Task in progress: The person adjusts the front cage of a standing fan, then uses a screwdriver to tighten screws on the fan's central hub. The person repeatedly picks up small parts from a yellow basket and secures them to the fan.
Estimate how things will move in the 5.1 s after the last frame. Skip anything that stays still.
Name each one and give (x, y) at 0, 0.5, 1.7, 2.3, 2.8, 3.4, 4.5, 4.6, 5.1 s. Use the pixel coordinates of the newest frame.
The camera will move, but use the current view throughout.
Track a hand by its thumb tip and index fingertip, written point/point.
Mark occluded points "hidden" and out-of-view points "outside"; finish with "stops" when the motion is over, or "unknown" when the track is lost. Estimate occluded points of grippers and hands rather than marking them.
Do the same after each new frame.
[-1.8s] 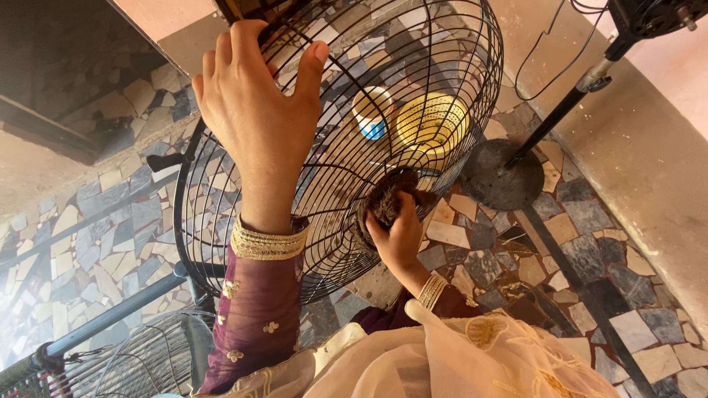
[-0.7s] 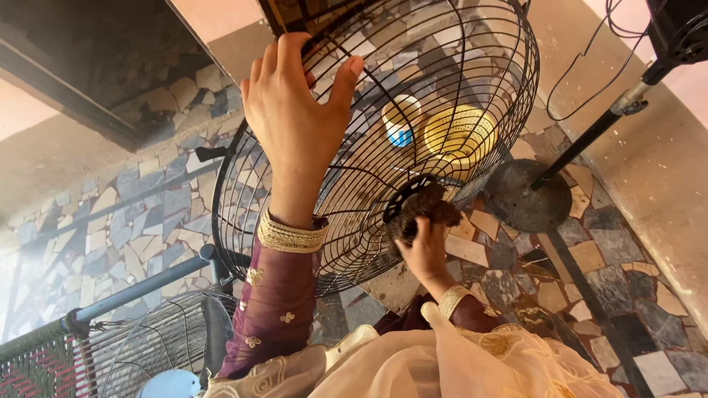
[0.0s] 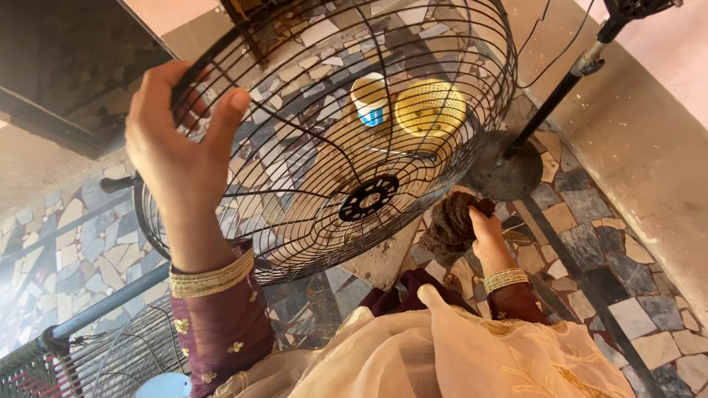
black wire fan cage: (330, 142) (303, 159) (292, 152) (229, 250) (198, 361) (348, 272) outside outside (673, 238)
dark brown cleaning cloth: (451, 224) (383, 188) (389, 205) (385, 207) (304, 236) stops
left hand: (246, 94)/(201, 82) (196, 96)/(154, 97) (182, 100)/(136, 104) (30, 241)/(28, 242) (89, 289)/(97, 285) (135, 360)/(154, 336) (682, 330)/outside (678, 335)/outside (491, 312)/(528, 261)
right hand: (472, 204)/(474, 209) (371, 206)/(380, 191) (387, 200)/(399, 189) (403, 194)/(397, 189) (399, 220)/(392, 224) (489, 343)/(477, 320) (540, 360)/(537, 353) (544, 356)/(533, 351) (552, 327)/(536, 326)

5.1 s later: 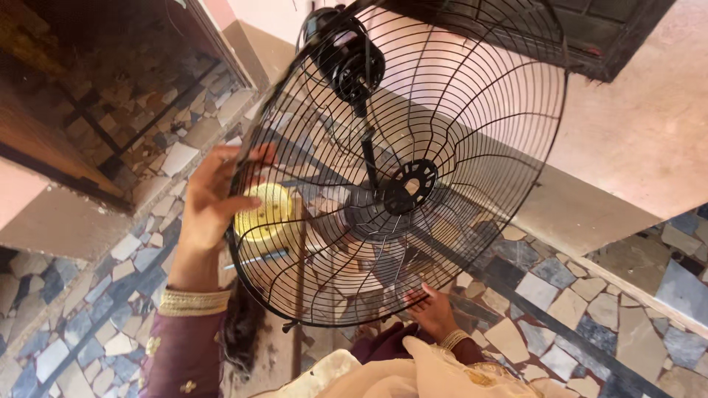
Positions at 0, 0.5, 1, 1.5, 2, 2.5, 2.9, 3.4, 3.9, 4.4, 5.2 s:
black wire fan cage: (400, 164) (359, 113) (337, 80) (331, 80) (323, 87) (321, 89) (321, 88) (316, 85) (325, 82) stops
left hand: (260, 200)/(248, 153) (216, 146)/(204, 119) (194, 108)/(180, 79) (192, 109)/(178, 84) (184, 112)/(169, 88) (177, 113)/(164, 89) (180, 116)/(168, 97) (181, 125)/(171, 118) (197, 144)/(194, 141) (207, 161)/(202, 152) (205, 160)/(202, 155)
right hand: (424, 282)/(417, 289) (407, 220)/(408, 226) (381, 183)/(381, 189) (369, 175)/(371, 184) (367, 185)/(365, 189) (362, 194)/(362, 195) (359, 195)/(360, 190) (389, 170)/(389, 171) (401, 150)/(408, 146) (411, 153)/(408, 152) (407, 127)/(413, 137)

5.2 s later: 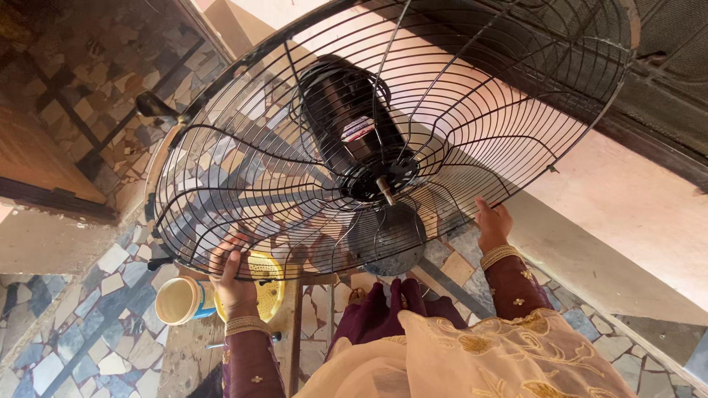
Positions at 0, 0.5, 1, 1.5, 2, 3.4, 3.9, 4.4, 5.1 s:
black wire fan cage: (387, 142) (385, 148) (383, 151) (377, 153) (382, 150) (374, 144) (366, 146) (376, 141) (374, 148)
left hand: (235, 254)/(229, 246) (227, 256)/(225, 252) (229, 265)/(229, 259) (231, 268)/(226, 265) (241, 260)/(237, 258) (337, 208)/(297, 184) (303, 195)/(261, 183) (309, 196)/(265, 169) (283, 175)/(276, 171)
right hand: (479, 193)/(485, 205) (466, 187)/(481, 200) (462, 183)/(497, 195) (420, 156)/(480, 123) (393, 151)/(425, 115) (385, 122)/(442, 78) (419, 113)/(450, 92) (436, 123)/(436, 115) (400, 146)/(430, 115)

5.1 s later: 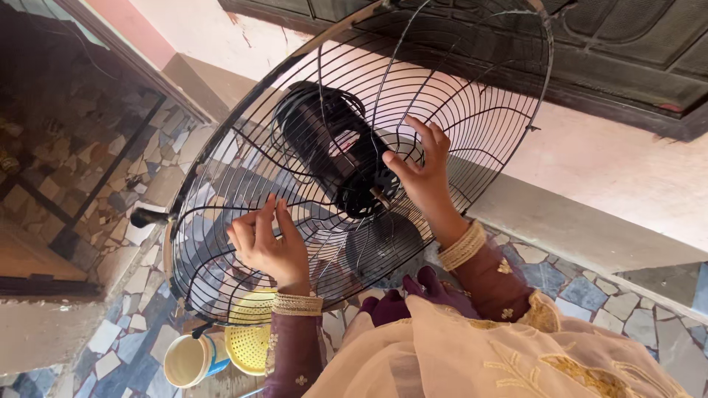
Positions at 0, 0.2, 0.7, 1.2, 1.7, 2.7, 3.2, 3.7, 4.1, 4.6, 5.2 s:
black wire fan cage: (363, 160) (364, 160) (371, 153) (358, 141) (370, 123) (370, 116) (368, 132) (357, 153) (362, 155) (373, 156) (370, 161)
left hand: (280, 201)/(273, 198) (283, 202)/(276, 199) (286, 217)/(279, 217) (289, 193)/(286, 195) (298, 177)/(293, 181) (298, 194)/(290, 189) (299, 187)/(293, 185) (295, 176)/(292, 178) (302, 175)/(302, 172) (306, 174)/(309, 173) (311, 173)/(313, 171)
right hand: (386, 154)/(409, 121) (395, 148)/(410, 125) (396, 149)/(406, 121) (420, 136)/(434, 109) (434, 130)/(445, 108) (423, 110)/(427, 98) (411, 136)/(428, 108) (412, 144)/(426, 119) (408, 144)/(433, 118) (413, 145)/(440, 121) (414, 149)/(438, 128)

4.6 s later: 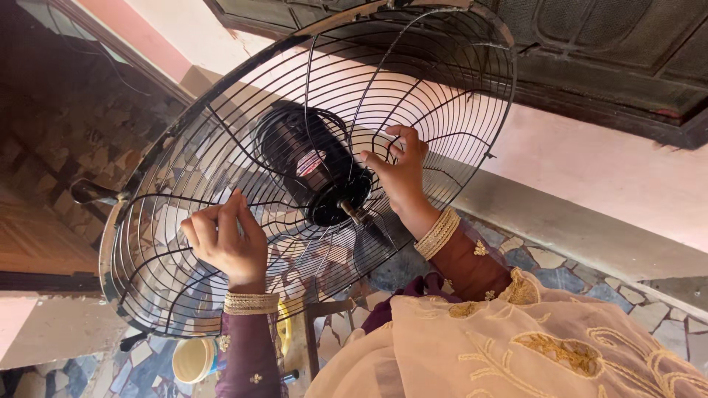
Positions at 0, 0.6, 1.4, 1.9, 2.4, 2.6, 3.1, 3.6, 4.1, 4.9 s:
black wire fan cage: (312, 171) (311, 173) (322, 178) (327, 176) (334, 178) (334, 178) (337, 172) (347, 175) (347, 182) (346, 193)
left hand: (238, 195)/(238, 195) (241, 195)/(240, 193) (248, 199)/(245, 195) (249, 201)/(247, 197) (251, 202)/(248, 199) (249, 203)/(246, 201) (248, 207)/(245, 204) (248, 215)/(246, 207) (256, 241)/(244, 234) (273, 299)/(236, 299)
right hand: (361, 156)/(389, 129) (365, 159)/(391, 136) (348, 202)/(381, 143) (347, 195)/(388, 138) (348, 197)/(396, 136) (347, 196)/(398, 134) (347, 196)/(396, 136) (347, 193)/(383, 148) (345, 199)/(380, 155) (367, 206)/(388, 173)

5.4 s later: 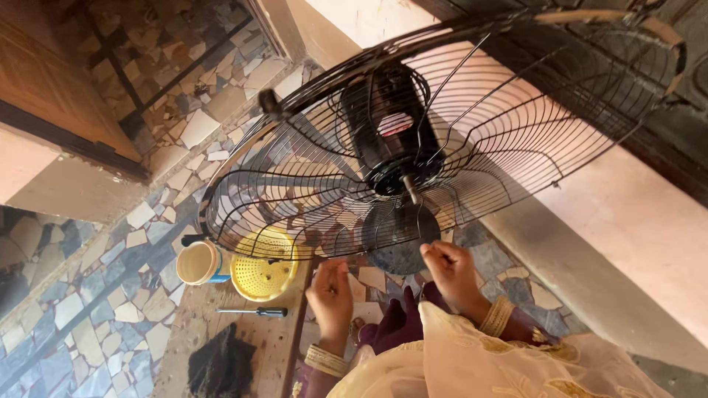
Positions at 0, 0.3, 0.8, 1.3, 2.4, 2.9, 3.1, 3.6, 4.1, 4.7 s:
yellow plastic basket: (264, 263) (264, 263) (264, 263) (264, 263) (276, 266) (287, 272) (292, 272) (298, 264) stops
dark-handled screwdriver: (253, 312) (253, 312) (253, 312) (255, 283) stops
small metal screw: hidden hidden hidden hidden hidden hidden hidden (268, 282) (271, 291) (316, 303)
left hand: (344, 264)/(345, 262) (359, 287)/(360, 284) (312, 286)/(312, 288) (303, 286)/(304, 277) (306, 283)/(308, 276) (312, 278)/(314, 274) (302, 269)/(302, 267) (260, 282)/(264, 281) (273, 291)/(272, 287) (307, 304)/(304, 296)
right hand: (425, 250)/(446, 270) (374, 270)/(399, 283) (370, 280)/(384, 289) (376, 297)/(386, 302) (379, 315)/(391, 318) (364, 310)/(376, 313) (363, 307)/(375, 311) (315, 275)/(321, 272) (286, 272)/(287, 269) (333, 302)/(330, 304)

